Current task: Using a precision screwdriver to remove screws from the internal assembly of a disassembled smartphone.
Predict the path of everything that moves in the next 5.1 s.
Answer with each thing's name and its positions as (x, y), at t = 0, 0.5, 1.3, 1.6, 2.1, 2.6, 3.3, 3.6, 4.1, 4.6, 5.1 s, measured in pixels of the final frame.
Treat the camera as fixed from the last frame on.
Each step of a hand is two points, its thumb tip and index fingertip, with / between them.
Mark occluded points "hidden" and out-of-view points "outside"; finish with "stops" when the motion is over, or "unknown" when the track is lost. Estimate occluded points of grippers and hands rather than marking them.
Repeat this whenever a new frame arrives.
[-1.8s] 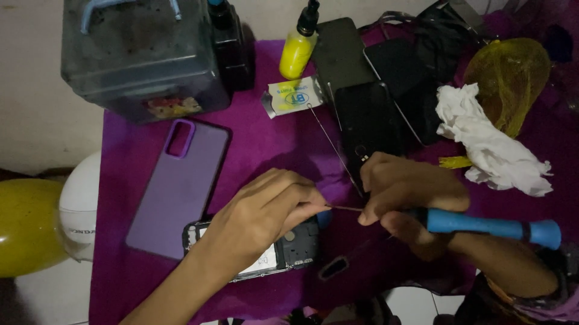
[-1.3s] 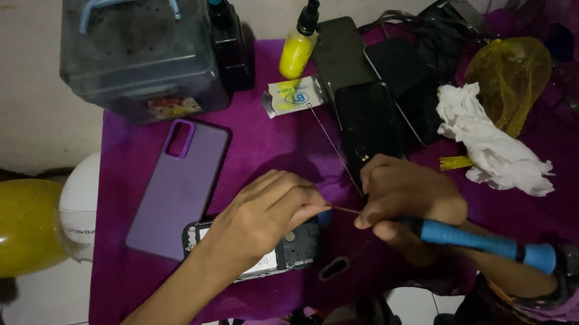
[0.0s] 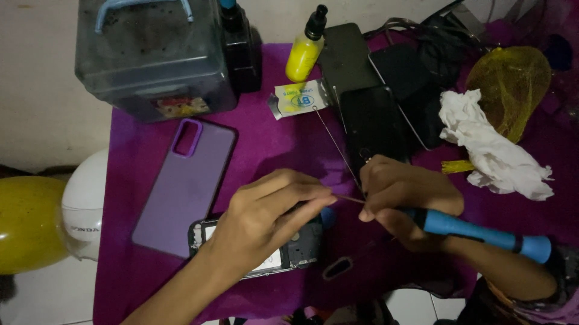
blue precision screwdriver: (448, 225) (453, 224) (420, 175) (428, 186) (421, 192) (415, 193) (411, 207) (388, 191) (344, 186) (337, 174) (335, 183)
left hand: (330, 209)/(332, 190) (331, 210)/(324, 187) (308, 248)/(287, 237) (309, 238)/(301, 237) (310, 233)/(291, 236) (309, 232)/(295, 229) (308, 230)/(306, 214) (307, 228)/(279, 233) (309, 220)/(272, 219) (311, 221)/(278, 221) (309, 223)/(286, 222)
right hand: (379, 212)/(362, 218) (389, 213)/(370, 218) (366, 181)/(372, 190) (372, 189)/(374, 195) (360, 195)/(365, 201) (353, 201)/(363, 201) (344, 208)/(361, 210) (332, 193)/(341, 199) (312, 206)/(301, 198) (328, 187)/(312, 184) (323, 197)/(313, 190)

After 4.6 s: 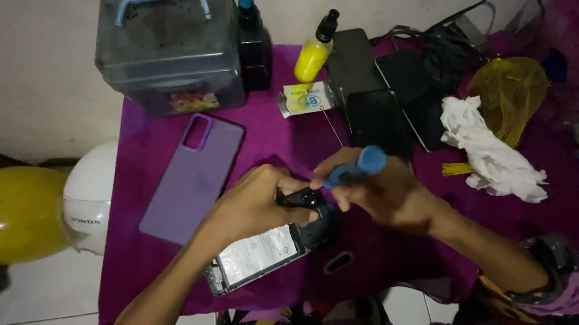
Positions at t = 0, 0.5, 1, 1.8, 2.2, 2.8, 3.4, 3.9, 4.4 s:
blue precision screwdriver: (344, 173) (343, 181) (328, 199) (346, 170) (363, 163) (345, 169) (351, 178) (357, 162) (345, 180)
left hand: (316, 219)/(285, 217) (315, 220)/(293, 219) (314, 222)/(309, 217) (316, 219)/(295, 223) (317, 220)/(284, 218) (316, 220)/(306, 220) (317, 221)/(307, 221) (310, 224)/(317, 201) (309, 222)/(311, 195)
right hand: (336, 185)/(319, 182) (330, 194)/(322, 187) (323, 206)/(313, 193) (329, 191)/(337, 173) (330, 185)/(331, 184) (316, 194)/(333, 174) (324, 197)/(342, 179) (327, 183)/(326, 181) (331, 191)/(319, 183)

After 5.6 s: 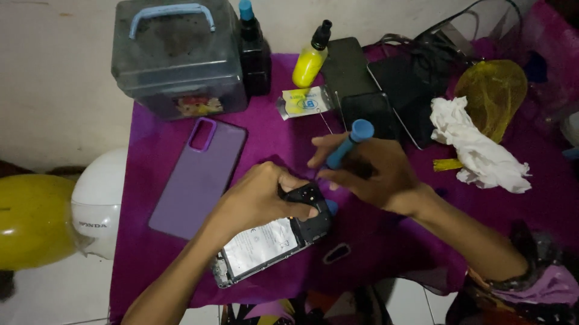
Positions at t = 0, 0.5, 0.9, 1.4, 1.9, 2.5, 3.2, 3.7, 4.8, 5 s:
blue precision screwdriver: (342, 152) (345, 163) (345, 169) (343, 161) (347, 159) (343, 163) (346, 154) (356, 164) (363, 184) (361, 182)
disassembled smartphone with exposed battery: (270, 235) (269, 237) (269, 236) (270, 236) (269, 235) (269, 236) (269, 237) (269, 236) (269, 223) (269, 222)
left hand: (307, 222)/(309, 195) (308, 221)/(312, 196) (311, 221)/(311, 196) (309, 219)/(309, 193) (314, 223)/(314, 195) (314, 221)/(314, 194) (312, 222)/(312, 194) (306, 208)/(305, 207) (301, 199)/(298, 168) (303, 197)/(294, 173)
right hand: (315, 174)/(322, 166) (337, 182)/(328, 172) (332, 187)/(326, 174) (325, 181)/(328, 167) (333, 184)/(324, 176) (326, 185)/(327, 168) (325, 172)/(328, 161) (335, 184)/(324, 168) (334, 181)/(346, 163) (335, 170)/(352, 150)

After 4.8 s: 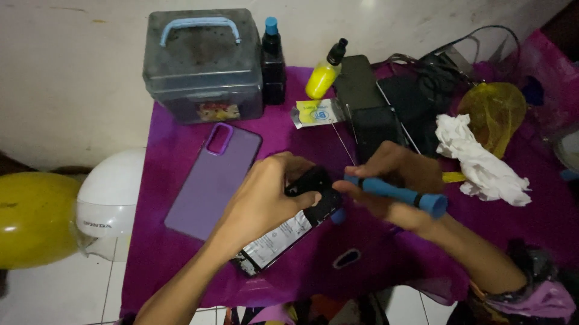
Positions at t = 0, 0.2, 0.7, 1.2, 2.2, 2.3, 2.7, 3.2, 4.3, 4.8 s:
blue precision screwdriver: (380, 188) (377, 186) (449, 150) (438, 183) (430, 183) (431, 183) (456, 158) (438, 125) (442, 158) (437, 182)
disassembled smartphone with exposed battery: (284, 223) (284, 223) (292, 218) (294, 220) (292, 221) (292, 220) (297, 224) (286, 225) stops
left hand: (317, 201)/(313, 172) (318, 199)/(309, 176) (317, 192)/(324, 161) (323, 192)/(331, 182) (316, 185)/(315, 185) (316, 184)/(316, 182) (339, 202)/(340, 182) (347, 209)/(351, 189) (343, 197)/(345, 191) (346, 197)/(344, 189)
right hand: (351, 185)/(364, 167) (353, 173)/(371, 155) (410, 171)/(418, 156) (403, 192)/(411, 184) (387, 191)/(403, 189) (386, 188)/(403, 187) (405, 164)/(420, 155) (396, 136)/(405, 130) (388, 186)/(403, 157) (382, 201)/(400, 175)

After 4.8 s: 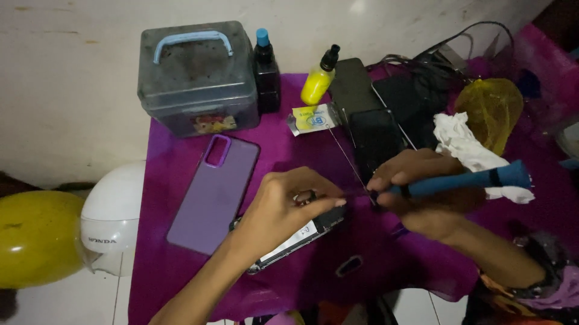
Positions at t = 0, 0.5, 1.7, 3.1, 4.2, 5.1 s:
blue precision screwdriver: (434, 185) (437, 189) (433, 214) (433, 177) (412, 192) (408, 199)
left hand: (344, 204)/(343, 195) (345, 206)/(343, 197) (344, 204)/(342, 195) (321, 216)/(308, 182) (323, 217)/(320, 178) (323, 216)/(317, 177)
right hand: (381, 206)/(397, 180) (379, 203)/(401, 185) (369, 214)/(389, 201) (378, 189)/(388, 180) (361, 197)/(377, 190) (356, 199)/(371, 193)

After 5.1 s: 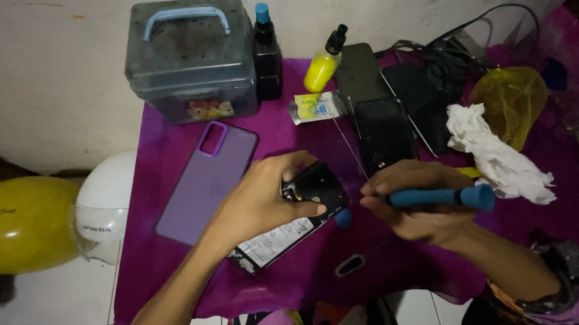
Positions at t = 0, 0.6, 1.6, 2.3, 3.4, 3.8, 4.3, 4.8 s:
blue precision screwdriver: (418, 198) (412, 202) (385, 191) (369, 194) (383, 156) (372, 155) (368, 175) (375, 174)
right hand: (360, 196)/(377, 190) (375, 216)/(375, 194) (349, 194)/(346, 186) (341, 200)/(350, 189) (346, 175)/(356, 175) (351, 174)/(347, 161) (367, 192)/(343, 180) (368, 179)/(344, 177)

